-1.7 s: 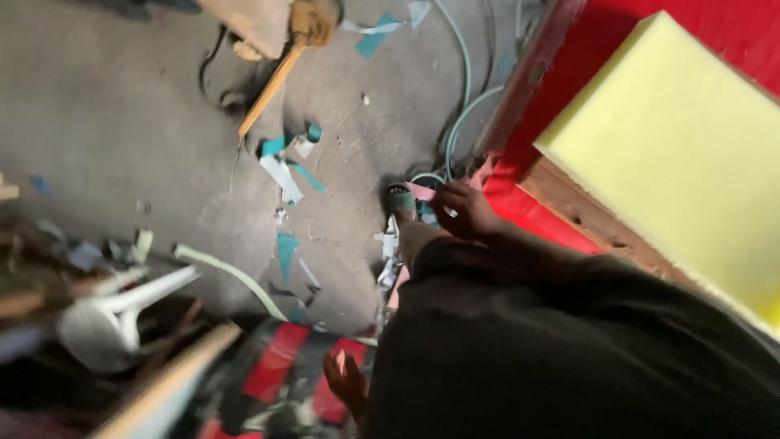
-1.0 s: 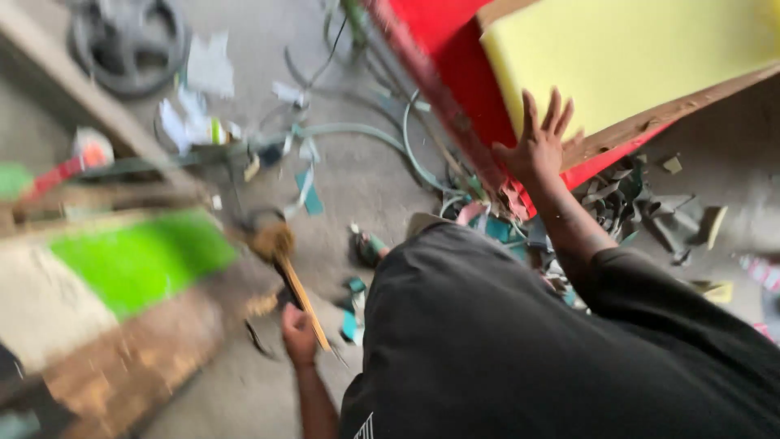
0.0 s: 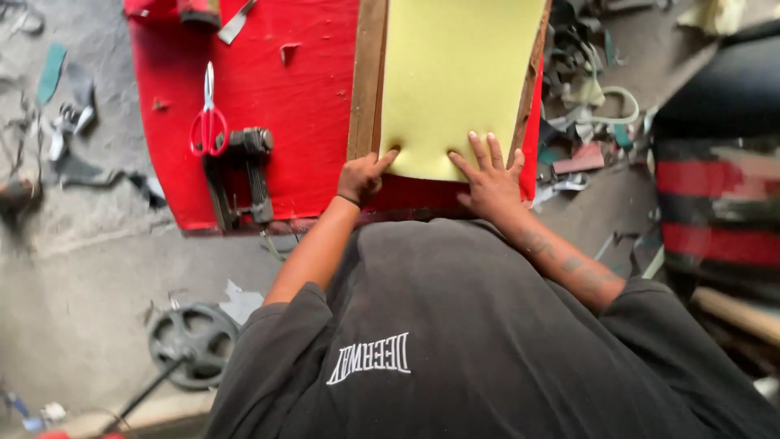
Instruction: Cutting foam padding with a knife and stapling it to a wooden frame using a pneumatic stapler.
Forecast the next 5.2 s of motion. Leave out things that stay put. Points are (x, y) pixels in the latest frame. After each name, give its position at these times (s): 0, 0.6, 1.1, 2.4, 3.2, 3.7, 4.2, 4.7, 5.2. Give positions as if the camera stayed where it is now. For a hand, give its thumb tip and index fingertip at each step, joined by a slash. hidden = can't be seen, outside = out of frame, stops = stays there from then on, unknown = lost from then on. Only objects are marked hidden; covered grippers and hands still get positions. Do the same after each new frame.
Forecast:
pneumatic stapler: (244, 177) (244, 177) (287, 190) (378, 192) (400, 183) (402, 194) (434, 188) (453, 191) (459, 188)
long yellow foam sheet: (457, 85) (443, 91) (452, 82) (455, 81) (457, 92) (446, 83) (442, 80) (438, 83) (431, 76)
left hand: (374, 169)/(398, 153) (288, 190)/(235, 162) (302, 218)/(293, 227) (388, 215)/(377, 211) (411, 207)/(403, 204) (413, 219)/(403, 215) (443, 216)/(434, 213) (461, 222)/(450, 217) (467, 219)/(459, 215)
right hand: (462, 198)/(452, 157) (404, 173)/(390, 134) (412, 157)/(387, 130) (460, 103)/(442, 87) (475, 215)/(483, 159) (485, 185)/(482, 164) (494, 180)/(479, 164) (503, 168)/(481, 157) (497, 160)/(478, 151)

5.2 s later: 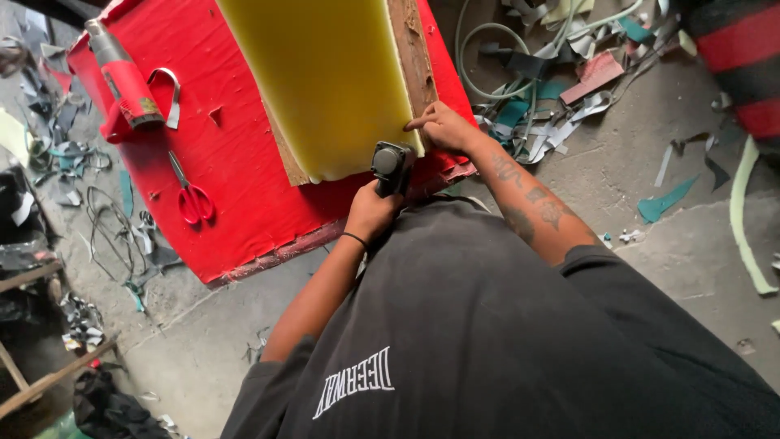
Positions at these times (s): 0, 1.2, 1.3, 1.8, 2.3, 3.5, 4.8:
pneumatic stapler: (390, 171) (333, 143) (336, 136) (347, 113) (342, 90) outside outside
long yellow foam sheet: (329, 79) (321, 54) (321, 54) (321, 54) (321, 54) (339, 32) (342, 7)
left hand: (401, 198)/(396, 197) (353, 147)/(353, 159) (355, 145)/(354, 156) (368, 129)/(367, 141) (364, 98)/(368, 116) outside outside
right hand: (427, 127)/(408, 126) (663, 180)/(660, 177) (689, 173)/(685, 172) outside outside outside outside

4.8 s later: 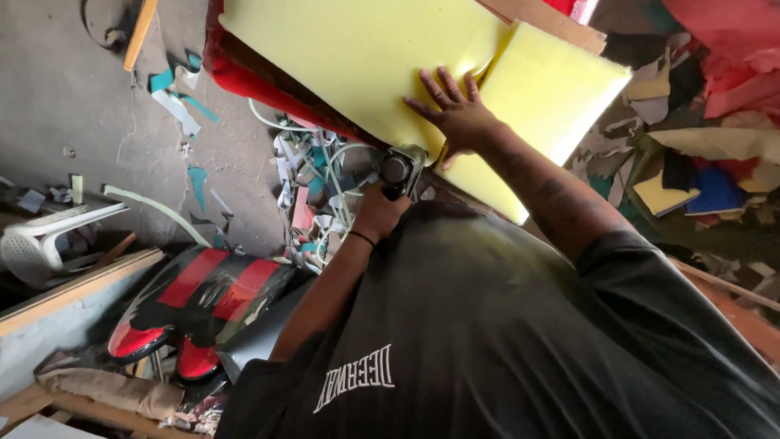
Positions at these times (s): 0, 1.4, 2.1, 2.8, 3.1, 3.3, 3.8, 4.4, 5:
pneumatic stapler: (397, 174) (481, 14) (481, 14) (445, 14) (436, 38) (416, 41) (413, 57) (585, 82) (621, 78)
long yellow foam sheet: (363, 59) (352, 5) (356, 17) (365, 25) stops
short yellow foam piece: (548, 104) (548, 104) (548, 104) (510, 136) (501, 133) (499, 127) (491, 122) (471, 145) (466, 142)
left hand: (407, 199)/(396, 207) (481, 32)/(466, 43) (486, 37)/(470, 49) (464, 29)/(439, 53) (445, 58)/(422, 78) (431, 61)/(409, 83) (424, 69)/(405, 90) (570, 109)/(546, 98) (600, 91)/(578, 84)
right hand: (445, 172)/(403, 97) (425, 106)/(440, 83) (441, 103)/(452, 89) (548, 106)/(622, 79) (525, 115)/(602, 82) (531, 112)/(610, 78) (519, 111)/(593, 78) (506, 109)/(557, 78) (505, 129)/(551, 92)

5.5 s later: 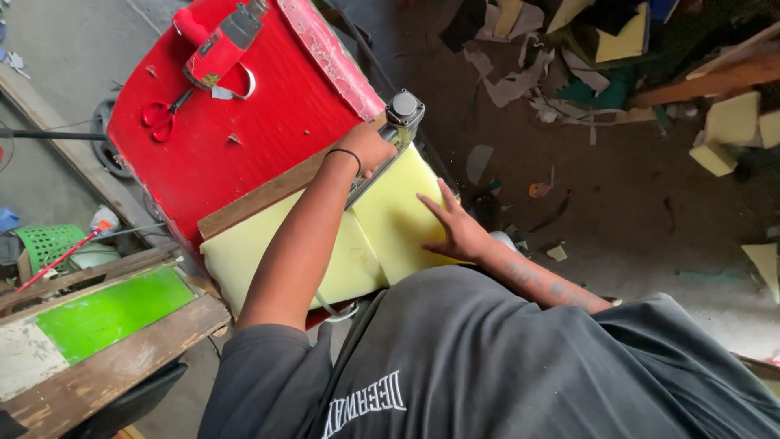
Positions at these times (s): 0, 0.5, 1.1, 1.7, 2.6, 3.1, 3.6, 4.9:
pneumatic stapler: (390, 139) (373, 161) (408, 188) (398, 199) (425, 238) (416, 242) (446, 277) (440, 287)
short yellow foam piece: (408, 219) (402, 226) (400, 235) (400, 239) (401, 213) (390, 207) stops
left hand: (388, 153)/(379, 163) (369, 186)/(360, 191) (402, 211)/(394, 208) (397, 223)/(388, 216) (421, 262)/(410, 260) (412, 261)/(403, 265) (439, 305)/(429, 299) (437, 310)/(431, 315)
right hand: (425, 246)/(416, 195) (422, 251)/(421, 196) (425, 257)/(418, 209) (431, 265)/(455, 222) (472, 257)/(462, 229) (457, 247)/(455, 242) (461, 257)/(455, 255) (529, 207)/(526, 187)

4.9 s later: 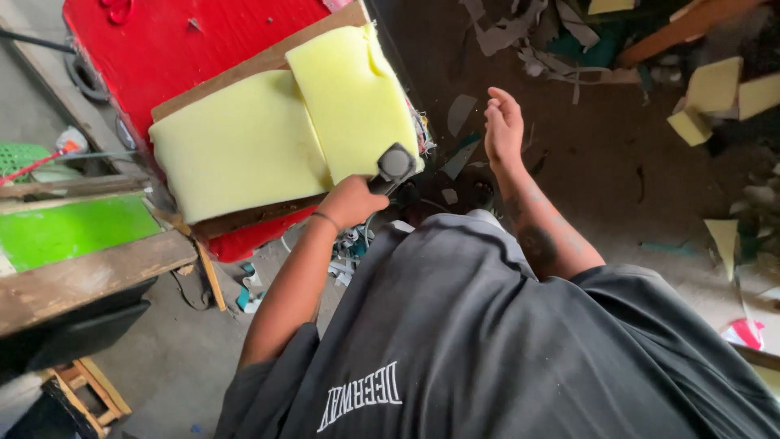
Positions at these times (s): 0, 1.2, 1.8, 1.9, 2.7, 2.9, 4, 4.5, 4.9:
pneumatic stapler: (388, 176) (276, 239) (220, 112) (214, 91) (256, 48) (272, 53) (158, 229) (202, 265) (225, 177)
long yellow foam sheet: (238, 146) (238, 146) (238, 146) (238, 146) (238, 146) (238, 146) (199, 131) (205, 139) (207, 137)
short yellow foam piece: (353, 107) (353, 107) (359, 111) (354, 112) (370, 105) (370, 106) (331, 65) (337, 60) (329, 62)
wooden frame: (258, 63) (258, 63) (258, 63) (258, 63) (258, 63) (258, 63) (212, 51) (204, 57) (205, 52)
left hand: (381, 197)/(376, 207) (290, 249)/(288, 265) (233, 119)/(231, 134) (228, 97)/(226, 113) (261, 57)/(262, 72) (275, 64)/(274, 76) (161, 225)/(171, 238) (206, 257)/(211, 267) (245, 200)/(243, 212)
right hand: (492, 111)/(491, 87) (394, 130)/(407, 85) (308, 135)/(309, 90) (306, 87)/(306, 26) (310, 102)/(316, 82) (312, 105)/(316, 84) (350, 30)/(363, 55) (387, 61)/(403, 68) (368, 99)/(381, 60)

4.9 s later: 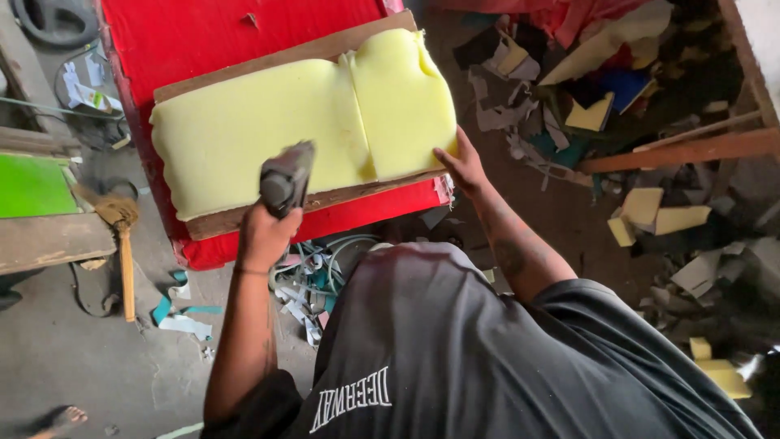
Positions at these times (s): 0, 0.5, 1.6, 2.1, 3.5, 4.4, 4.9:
pneumatic stapler: (285, 185) (436, 85) (455, 96) (334, 113) (139, 12) (192, 27) (192, 27)
long yellow foam sheet: (258, 137) (269, 128) (269, 128) (247, 135) (238, 124) (272, 139) (257, 130)
short yellow foam piece: (405, 105) (407, 108) (416, 92) (405, 101) (390, 102) (395, 104) (409, 102)
wooden frame: (286, 57) (309, 49) (309, 49) (290, 52) (251, 42) (272, 59) (293, 51)
left hand: (300, 213)/(292, 224) (428, 111)/(415, 102) (434, 111)/(426, 117) (340, 132)/(324, 152) (159, 48)/(160, 11) (240, 102)/(231, 85) (366, 134)/(360, 107)
right hand: (430, 147)/(447, 117) (425, 144)/(453, 97) (539, 141)/(553, 141) (433, 114)/(443, 105) (452, 125)/(451, 128) (449, 119)/(450, 131) (447, 117)/(446, 127)

